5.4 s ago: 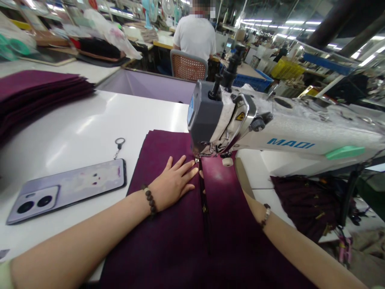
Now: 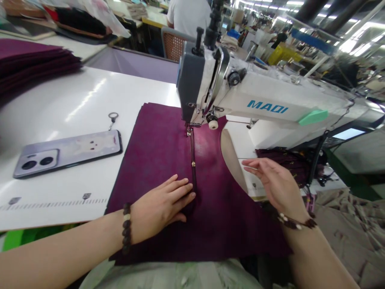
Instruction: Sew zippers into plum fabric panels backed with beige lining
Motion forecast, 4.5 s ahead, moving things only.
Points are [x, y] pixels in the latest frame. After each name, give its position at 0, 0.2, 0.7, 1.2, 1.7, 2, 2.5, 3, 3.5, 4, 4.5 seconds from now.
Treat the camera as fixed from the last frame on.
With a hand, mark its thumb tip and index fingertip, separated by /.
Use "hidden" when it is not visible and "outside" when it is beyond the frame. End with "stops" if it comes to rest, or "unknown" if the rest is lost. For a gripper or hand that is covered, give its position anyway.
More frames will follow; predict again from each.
plum fabric panel: [183, 181] [182, 178] [183, 178] [182, 175] [181, 172] [181, 164] [178, 159] [175, 147] [173, 139] [171, 135] [170, 134]
beige lining with zipper: [232, 161] [230, 156] [232, 158] [231, 156] [230, 153] [229, 150] [228, 145] [226, 139] [226, 136] [226, 139] [227, 139]
left hand: [189, 217]/[196, 196] [189, 215]/[195, 196] [193, 212]/[198, 196] [192, 209]/[197, 194] [193, 201]/[198, 188] [191, 189]/[196, 178] [189, 179]/[195, 169] [186, 163]/[192, 156] [184, 155]/[191, 148] [182, 161]/[188, 147] [189, 162]/[191, 149]
right hand: [258, 164]/[245, 161] [213, 179]/[205, 161] [205, 179]/[195, 166] [203, 178]/[194, 165] [204, 173]/[194, 161] unknown

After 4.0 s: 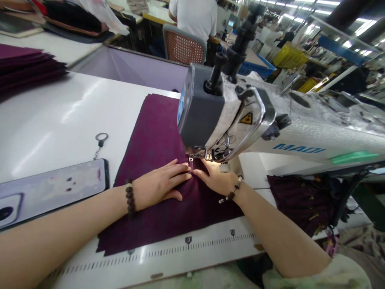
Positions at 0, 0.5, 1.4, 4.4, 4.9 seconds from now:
plum fabric panel: [171, 162] [170, 161] [169, 159] [210, 171] [211, 172]
beige lining with zipper: [236, 166] [236, 166] [236, 164] [229, 209] [229, 209]
left hand: [183, 197]/[191, 177] [192, 199]/[195, 181] [191, 200]/[195, 179] [181, 175]/[190, 171] [189, 172]/[189, 172]

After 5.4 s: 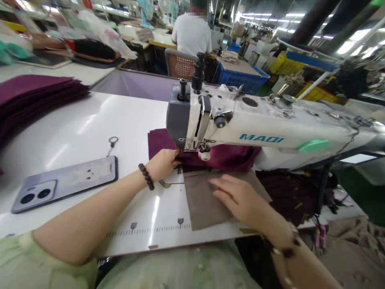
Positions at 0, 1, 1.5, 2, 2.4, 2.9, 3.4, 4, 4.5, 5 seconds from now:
plum fabric panel: [202, 157] [209, 156] [216, 164] [214, 169] [211, 165] [199, 168] [196, 170] [197, 166] [199, 169] [196, 171]
beige lining with zipper: [220, 199] [218, 181] hidden hidden hidden hidden hidden hidden hidden hidden
left hand: [178, 159]/[182, 160] [187, 161]/[186, 164] [182, 166]/[187, 171] [187, 168]/[183, 173] [188, 165]/[186, 167] [190, 177]/[180, 163] [188, 179]/[182, 162] stops
right hand: [223, 190]/[215, 180] [194, 172]/[186, 169] unknown

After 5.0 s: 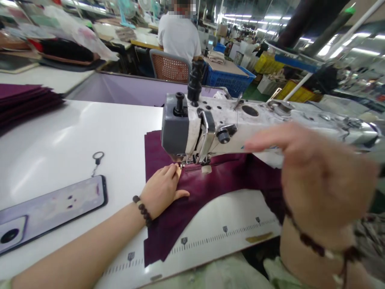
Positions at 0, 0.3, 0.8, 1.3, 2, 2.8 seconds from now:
right hand: [267, 145]/[241, 145] [191, 182]/[188, 170] [193, 180]/[186, 170] [192, 179]/[186, 169] [192, 178]/[185, 168] [191, 176]/[186, 166]

